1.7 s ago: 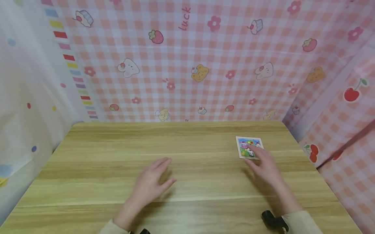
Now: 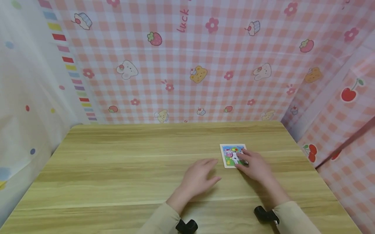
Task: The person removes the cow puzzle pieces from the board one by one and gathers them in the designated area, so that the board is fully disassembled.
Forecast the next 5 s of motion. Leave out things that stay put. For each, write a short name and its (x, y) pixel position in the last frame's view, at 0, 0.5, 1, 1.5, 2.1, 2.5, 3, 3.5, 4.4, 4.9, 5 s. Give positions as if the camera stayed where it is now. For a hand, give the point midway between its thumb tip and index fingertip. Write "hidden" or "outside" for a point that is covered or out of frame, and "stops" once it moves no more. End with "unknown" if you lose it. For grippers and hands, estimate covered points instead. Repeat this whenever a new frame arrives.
wooden cow puzzle board: (234, 156) (216, 164) (204, 169) (199, 171) stops
blue and pink corner puzzle piece: (227, 150) (227, 150) (227, 150) (227, 150) (227, 150) (227, 150) (227, 150) (227, 150) (184, 162) stops
left hand: (216, 165) (216, 163) (202, 166) (196, 172) (194, 174) stops
right hand: (233, 157) (217, 165) (207, 171) (204, 172) (202, 173) (201, 169) (194, 161) (187, 159) (185, 161) stops

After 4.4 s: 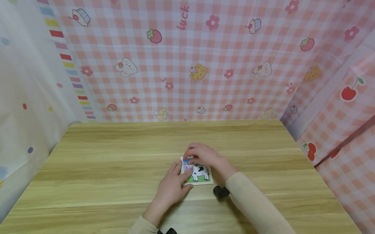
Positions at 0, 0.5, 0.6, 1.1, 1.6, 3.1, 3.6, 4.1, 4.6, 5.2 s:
blue and pink corner puzzle piece: (187, 162) (187, 162) (187, 162) (188, 161) (188, 162) (209, 160) (226, 160) (238, 157) stops
right hand: (185, 159) (185, 161) (185, 161) (185, 160) (185, 159) (206, 155) (222, 155) (232, 152) (235, 151) (236, 149)

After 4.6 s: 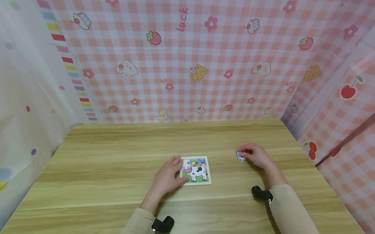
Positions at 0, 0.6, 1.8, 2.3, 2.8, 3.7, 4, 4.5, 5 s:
right hand: (235, 151) (236, 149) (209, 151) (196, 156) (190, 158) stops

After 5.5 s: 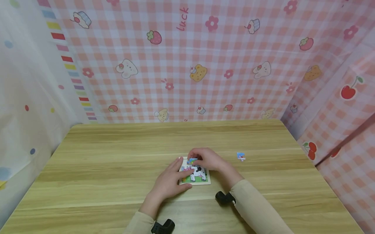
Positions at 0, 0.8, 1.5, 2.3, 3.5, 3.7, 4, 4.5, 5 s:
blue puzzle piece with balloons: (193, 161) (193, 160) (211, 158) (235, 156) (250, 155) stops
right hand: (189, 159) (189, 157) (206, 155) (231, 153) (245, 151) (245, 152) (245, 152) (245, 151) (233, 148)

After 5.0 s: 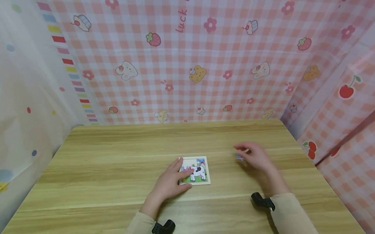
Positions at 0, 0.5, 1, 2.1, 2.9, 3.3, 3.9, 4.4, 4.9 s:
blue puzzle piece with red roof: (201, 162) (201, 162) (201, 162) (202, 161) (202, 160) (203, 160) (218, 156) (239, 156) (253, 157)
right hand: (233, 148) (212, 154) (199, 160) (198, 162) (198, 159) (198, 158) (214, 153) (233, 153) (247, 153)

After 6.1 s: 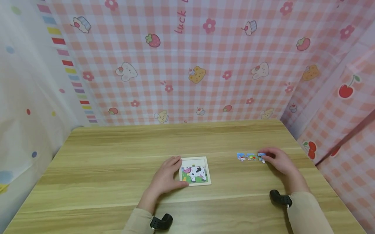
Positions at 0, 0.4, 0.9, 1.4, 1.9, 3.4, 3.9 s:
right hand: (255, 153) (256, 152) (256, 149) (228, 150) (204, 158) (184, 167) (184, 166)

